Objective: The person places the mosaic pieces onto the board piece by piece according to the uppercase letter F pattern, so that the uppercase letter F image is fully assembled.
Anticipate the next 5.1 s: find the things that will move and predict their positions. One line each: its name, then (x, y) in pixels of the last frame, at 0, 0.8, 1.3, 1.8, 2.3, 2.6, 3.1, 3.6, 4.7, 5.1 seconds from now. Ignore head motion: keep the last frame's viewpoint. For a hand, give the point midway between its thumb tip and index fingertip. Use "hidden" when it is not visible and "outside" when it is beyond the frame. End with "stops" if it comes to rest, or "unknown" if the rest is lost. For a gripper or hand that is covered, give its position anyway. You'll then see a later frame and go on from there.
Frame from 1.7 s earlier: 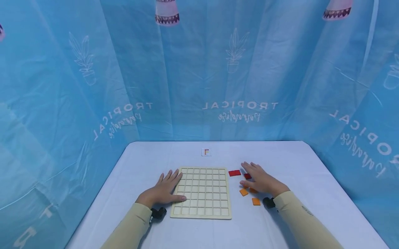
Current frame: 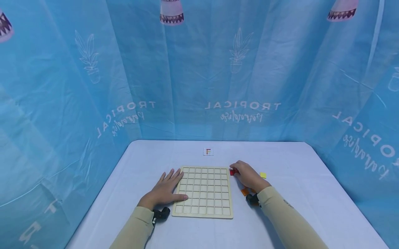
red square tile: (233, 172) (227, 170) (221, 170) (214, 170) (208, 170) (205, 171) (202, 172) (201, 173) (197, 175) (198, 176)
right hand: (227, 171) (221, 170) (216, 170) (210, 170) (204, 170) (200, 172) (197, 172) (196, 173) stops

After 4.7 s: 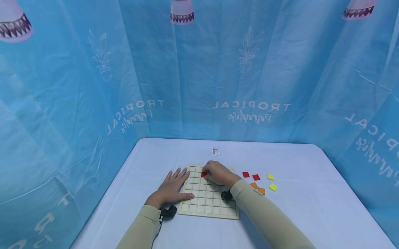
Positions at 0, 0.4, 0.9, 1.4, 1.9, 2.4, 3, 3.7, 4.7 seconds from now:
right hand: (199, 174) (201, 174) (212, 169) (234, 163) (245, 167) (242, 171) (239, 174) (240, 173) (235, 171)

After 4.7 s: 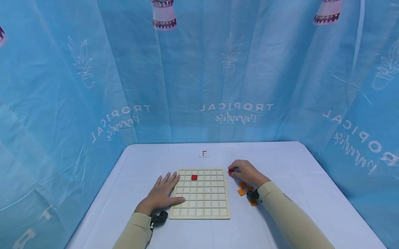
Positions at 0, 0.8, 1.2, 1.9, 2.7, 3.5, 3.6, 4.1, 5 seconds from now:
red square tile: (231, 172) (220, 172) (215, 174) (209, 176) (203, 177) stops
right hand: (225, 171) (214, 171) (209, 173) (202, 176) (197, 177) (195, 177) (195, 177) (194, 177) (201, 175)

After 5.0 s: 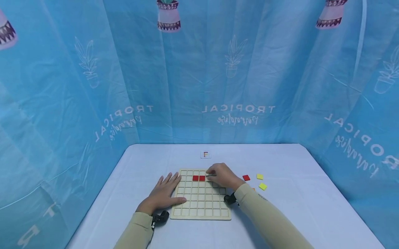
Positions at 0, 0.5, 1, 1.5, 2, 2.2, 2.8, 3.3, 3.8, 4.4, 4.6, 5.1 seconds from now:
red square tile: (246, 178) (246, 178) (246, 178) (246, 178) (246, 178) (246, 178) (245, 177) (245, 175) (244, 175) (240, 174) (238, 174) (233, 174)
right hand: (202, 175) (213, 173) (225, 169) (234, 169) (240, 173) (240, 175) (240, 176) (239, 175) (239, 174) (234, 174) (232, 173) (227, 173)

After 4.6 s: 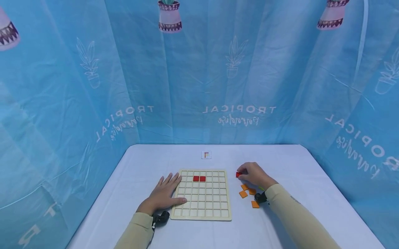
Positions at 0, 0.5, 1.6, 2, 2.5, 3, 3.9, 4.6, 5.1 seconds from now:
red square tile: (238, 174) (233, 174) (219, 176) (214, 177) (210, 179) stops
right hand: (233, 174) (227, 174) (213, 176) (209, 176) (205, 177) (204, 178) (203, 178) (229, 167) (245, 172)

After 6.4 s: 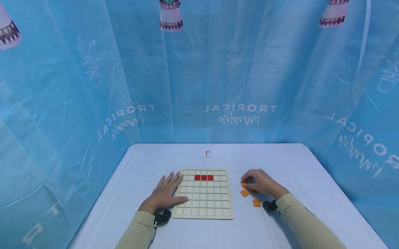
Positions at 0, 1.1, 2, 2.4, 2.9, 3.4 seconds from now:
orange square tile: (244, 184) (211, 178) (196, 182) stops
right hand: (238, 183) (205, 177) (191, 184) (190, 184) (192, 182) (214, 173)

